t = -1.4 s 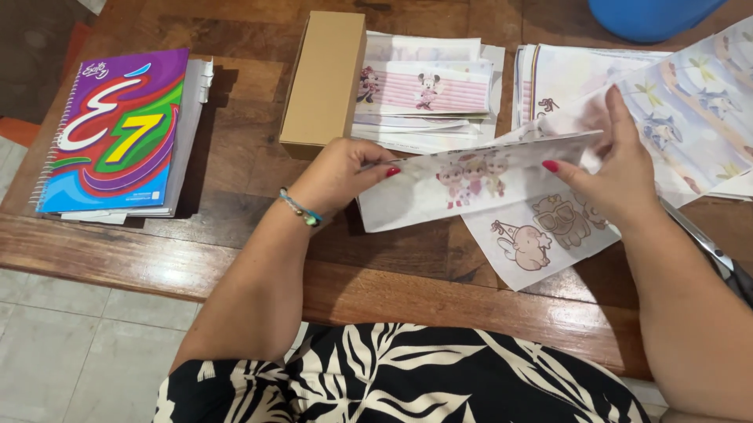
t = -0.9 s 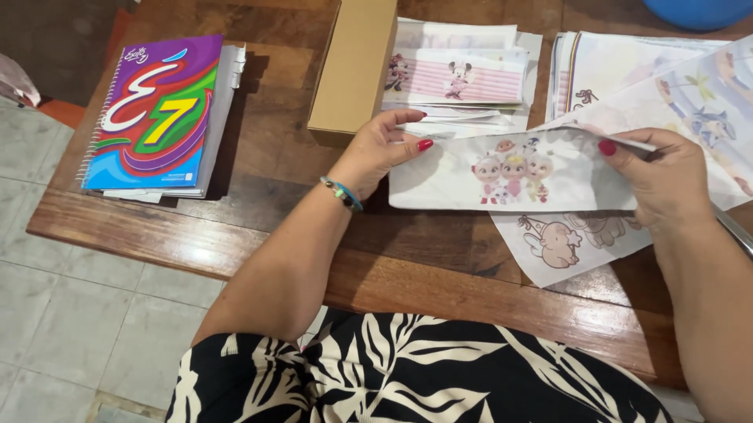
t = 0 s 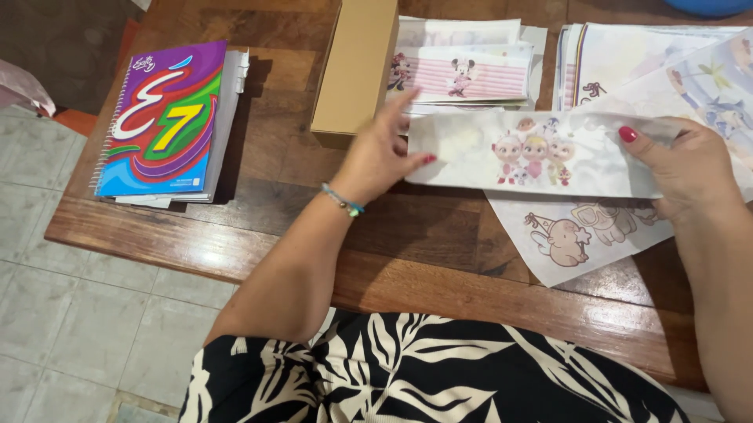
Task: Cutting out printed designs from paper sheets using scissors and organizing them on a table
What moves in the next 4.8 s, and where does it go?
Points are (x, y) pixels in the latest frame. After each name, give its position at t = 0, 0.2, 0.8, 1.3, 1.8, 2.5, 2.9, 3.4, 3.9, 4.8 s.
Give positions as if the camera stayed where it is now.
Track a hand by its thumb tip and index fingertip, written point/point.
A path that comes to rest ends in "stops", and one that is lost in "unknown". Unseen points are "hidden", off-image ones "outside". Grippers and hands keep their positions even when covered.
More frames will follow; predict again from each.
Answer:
paper strip with baby doll print: (539, 154) (549, 120) (507, 13) (442, 66) (442, 74) (450, 74) (448, 75) (457, 77) stops
brown cardboard box: (355, 65) (355, 65) (358, 56) (338, 51) (341, 21) (370, 38) (364, 46) (371, 52) (418, 54) (418, 54)
long sheet with capybara and beach prints: (676, 112) (676, 112) (676, 112) (676, 112) (676, 112) (676, 112) (676, 112) (676, 112) (676, 112) outside
left hand: (429, 158)/(417, 92) (383, 103)/(343, 49) (373, 127)/(338, 69) (349, 96)/(323, 65) (340, 50)/outside (375, 109)/(369, 67) (372, 110)/(361, 71) (375, 116)/(344, 71) (510, 243)/(540, 204) (477, 301)/(535, 292)
right hand: (622, 127)/(641, 123) (637, 97)/(651, 98) outside (505, 58)/(530, 49) (506, 62)/(515, 61) (507, 59)/(523, 63) (507, 56)/(528, 51) (512, 64)/(533, 45) outside outside

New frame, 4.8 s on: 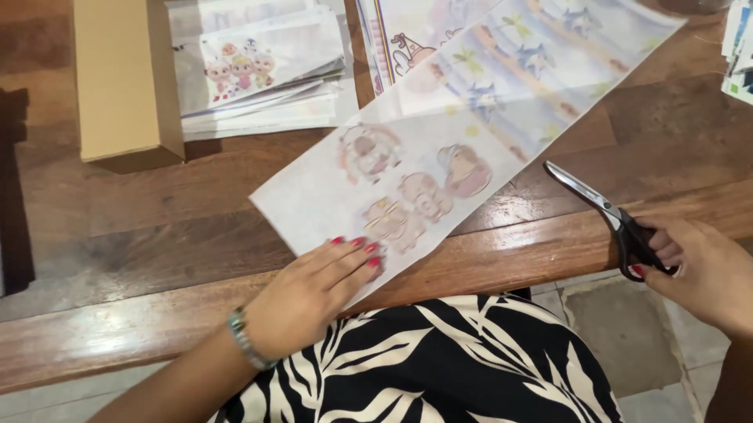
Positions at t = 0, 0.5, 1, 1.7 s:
black-handled scissors: (613, 215) (644, 233) (639, 240) (627, 233)
left hand: (339, 292)/(382, 266) (349, 301)/(360, 270) stops
right hand: (641, 272)/(643, 223) (678, 250)/(658, 229) (654, 284)/(647, 239) (635, 281)/(640, 233)

